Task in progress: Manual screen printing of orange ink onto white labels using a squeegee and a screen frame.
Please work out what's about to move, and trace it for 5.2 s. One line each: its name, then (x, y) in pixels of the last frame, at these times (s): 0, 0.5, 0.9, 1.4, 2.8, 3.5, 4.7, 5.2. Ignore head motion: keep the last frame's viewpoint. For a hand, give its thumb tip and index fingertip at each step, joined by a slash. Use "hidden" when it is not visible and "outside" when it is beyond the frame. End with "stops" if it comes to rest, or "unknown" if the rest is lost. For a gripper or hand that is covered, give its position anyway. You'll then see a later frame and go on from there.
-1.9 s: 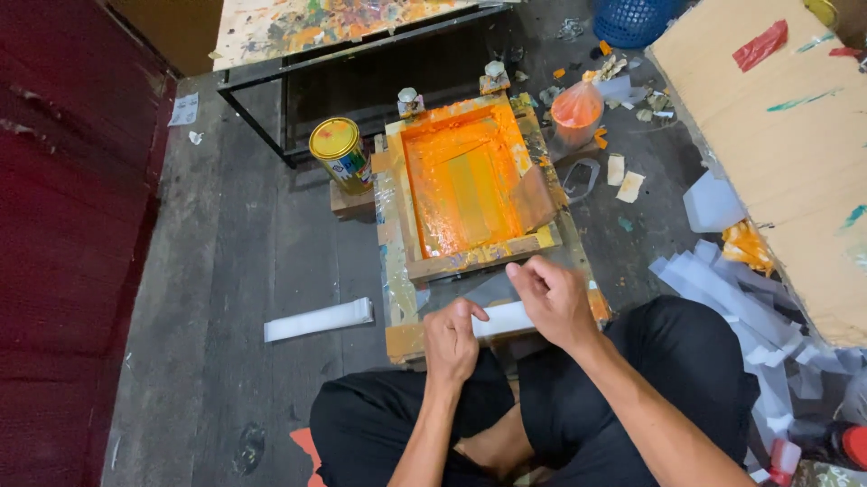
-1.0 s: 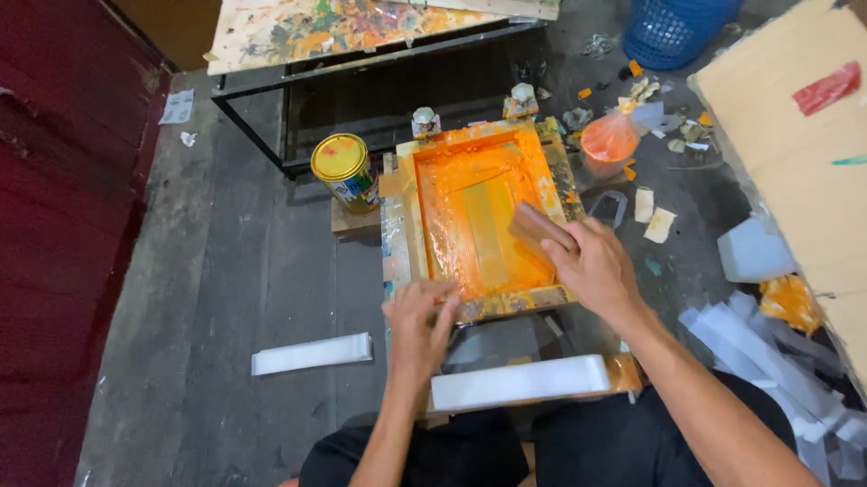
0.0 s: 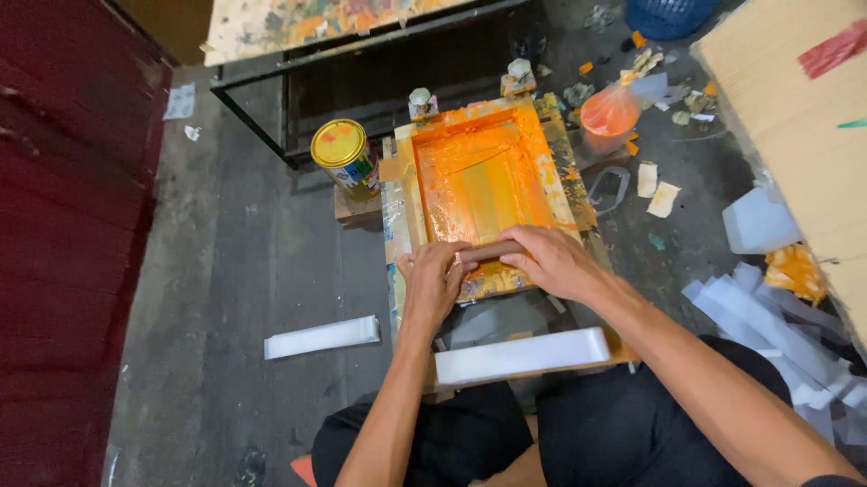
wooden-handled squeegee: (488, 252) (493, 262) (493, 266) (496, 268) (489, 232) (496, 261) (497, 268) (491, 262)
left hand: (470, 265)/(474, 249) (481, 275)/(473, 269) (472, 279)/(466, 285) (471, 285)/(469, 289) (460, 247)/(470, 231) (475, 277)/(471, 270) (480, 281)/(474, 275) (468, 275)/(472, 264)
right hand: (508, 257)/(502, 242) (512, 271)/(513, 257) (511, 271)/(512, 259) (512, 276)/(511, 259) (515, 233)/(504, 223) (513, 272)/(513, 257) (520, 274)/(516, 260) (516, 264)/(509, 252)

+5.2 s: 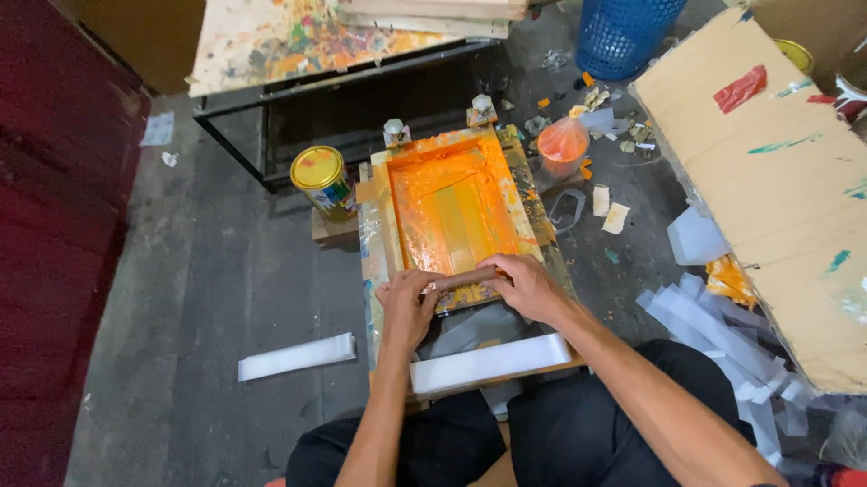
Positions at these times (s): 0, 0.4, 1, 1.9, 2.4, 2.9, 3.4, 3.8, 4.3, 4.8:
wooden-handled squeegee: (465, 279) (442, 215) (455, 244) (467, 285) (465, 284) (460, 272) (441, 195) (461, 250) (471, 279) (468, 282)
left hand: (444, 293)/(447, 282) (421, 227)/(427, 217) (428, 257)/(434, 244) (445, 301)/(445, 290) (444, 299)/(445, 289) (430, 285)/(437, 276) (416, 206)/(426, 196) (434, 264)/(442, 252) (447, 297)/(449, 285) (445, 299)/(446, 295)
right hand: (487, 280)/(481, 269) (462, 215)/(460, 209) (477, 241)/(465, 231) (484, 293)/(486, 280) (486, 289)/(481, 276) (484, 270)/(474, 256) (460, 195)/(454, 185) (483, 247)/(470, 237) (493, 287)/(489, 274) (491, 289)/(489, 278)

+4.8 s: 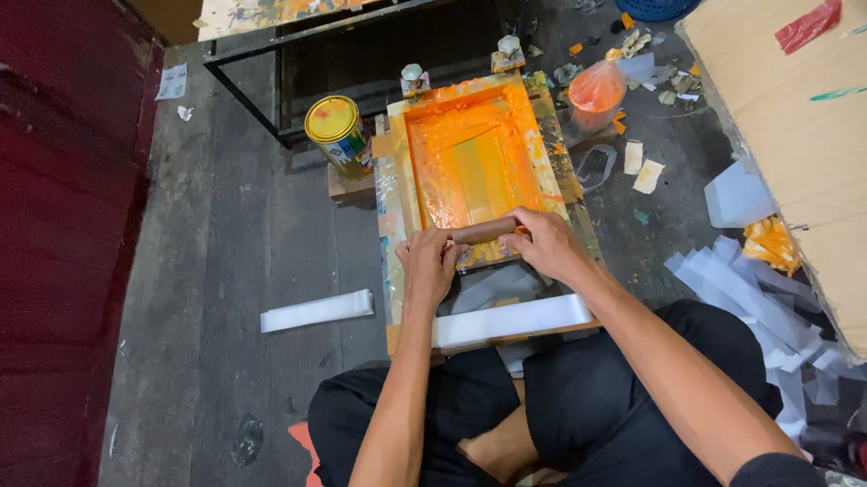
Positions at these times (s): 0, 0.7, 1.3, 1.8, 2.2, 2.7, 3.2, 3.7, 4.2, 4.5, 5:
wooden-handled squeegee: (482, 231) (467, 192) (465, 155) (483, 229) (485, 234) (481, 236) (463, 129) (469, 185) (484, 229) stops
wooden screen frame with orange ink: (475, 172) (470, 164) (469, 149) (478, 168) (480, 172) (476, 168) (474, 147) (472, 155) (481, 167) stops
left hand: (458, 249)/(460, 244) (443, 207)/(450, 195) (438, 165)/(447, 154) (462, 248)/(459, 238) (463, 250)/(463, 246) (460, 247)/(461, 245) (438, 139)/(440, 126) (437, 196)/(447, 181) (455, 247)/(461, 236) stops
right hand: (506, 238)/(504, 227) (488, 187)/(480, 178) (489, 155)/(479, 145) (506, 233)/(508, 226) (507, 240)/(513, 236) (505, 237)/(507, 236) (485, 129)/(485, 122) (497, 185)/(486, 176) (506, 233)/(512, 227) (505, 235)/(515, 232) (505, 236)/(507, 231)

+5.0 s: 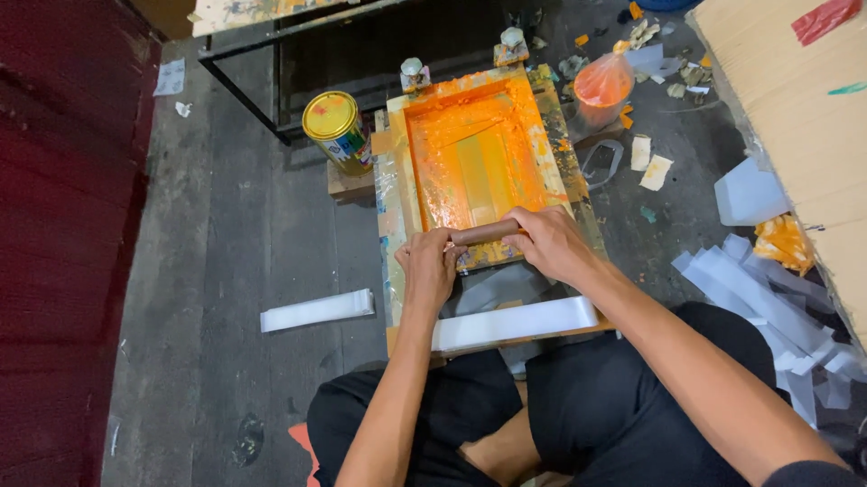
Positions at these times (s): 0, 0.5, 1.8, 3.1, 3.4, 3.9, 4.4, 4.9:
wooden-handled squeegee: (484, 233) (442, 71) (491, 236) (435, 38) (426, 47) (466, 188) (477, 203) (482, 186)
left hand: (462, 248)/(463, 242) (444, 185)/(450, 169) (463, 249)/(462, 242) (435, 143)/(436, 122) (443, 183)/(445, 166) (461, 248)/(465, 232) (460, 244)/(462, 234) (468, 241)/(440, 204)
right hand: (508, 237)/(509, 233) (503, 171)/(490, 158) (509, 234)/(513, 233) (490, 127)/(477, 115) (500, 167)/(482, 161) (516, 229)/(516, 226) (510, 230)/(513, 225) (505, 217)/(515, 207)

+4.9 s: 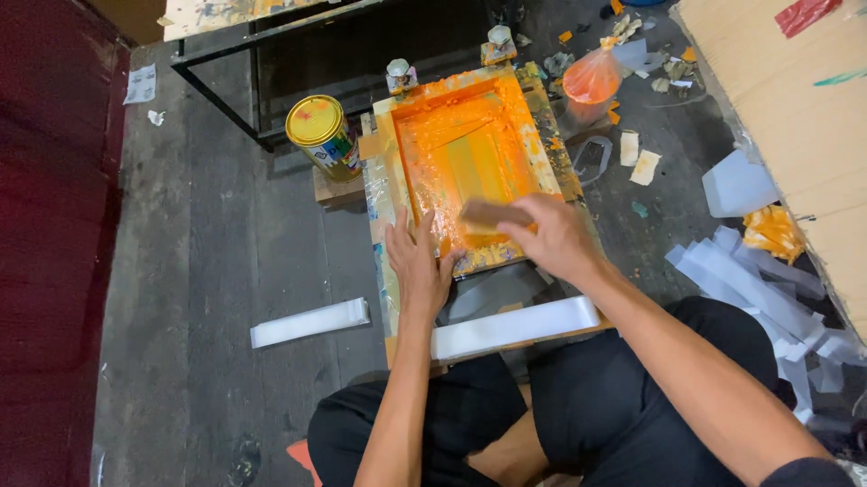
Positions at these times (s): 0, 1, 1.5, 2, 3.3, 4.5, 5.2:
wooden-handled squeegee: (497, 216) (542, 182) stops
wooden screen frame with orange ink: (467, 169) (470, 169) (464, 117) (471, 136) (459, 169) stops
translucent white label strip: hidden hidden (476, 225) (484, 286) (293, 301) (304, 306) (317, 310)
left hand: (464, 249)/(434, 212) (437, 280)/(394, 236) (394, 184)/(330, 149) (415, 223)/(360, 177) (250, 312)/(241, 304) (268, 318)/(244, 298) (291, 333)/(293, 304)
right hand: (501, 224)/(510, 214) (554, 270)/(559, 270) (496, 286)/(507, 285) (533, 297)/(512, 276) (330, 290)/(324, 277) (354, 311)/(350, 288) (357, 306)/(350, 293)

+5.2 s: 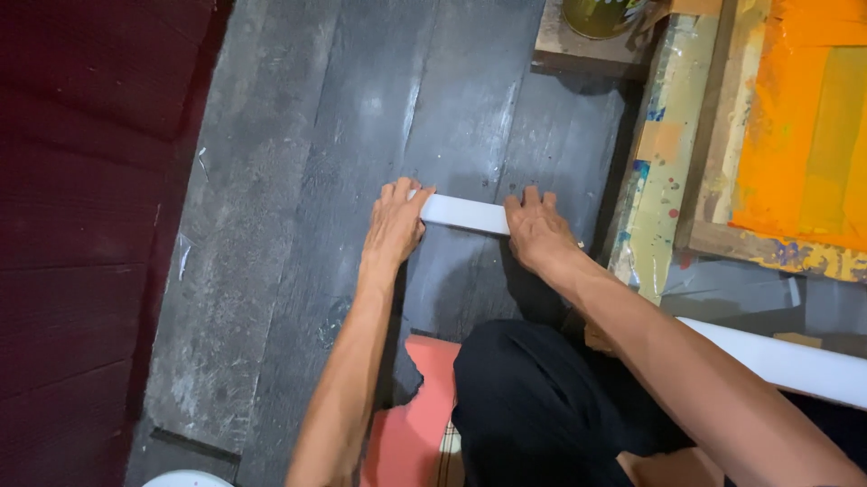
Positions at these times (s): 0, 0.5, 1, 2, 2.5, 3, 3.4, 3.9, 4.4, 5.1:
wooden screen frame with orange ink: (806, 129) (806, 129) (806, 129) (806, 129) (806, 129) (806, 129) (793, 119) outside outside outside
translucent white label strip: hidden hidden hidden (817, 393) outside outside outside (848, 273) (833, 216) outside
left hand: (417, 225)/(432, 192) (609, 265)/(626, 211) outside outside/(855, 371) outside (810, 378)/(800, 367) (671, 270)/(652, 231) outside/(805, 146) outside (786, 217)/(748, 173)
right hand: (524, 234)/(520, 214) (674, 306)/(670, 264) outside outside outside outside outside outside (802, 290)/(785, 260) outside

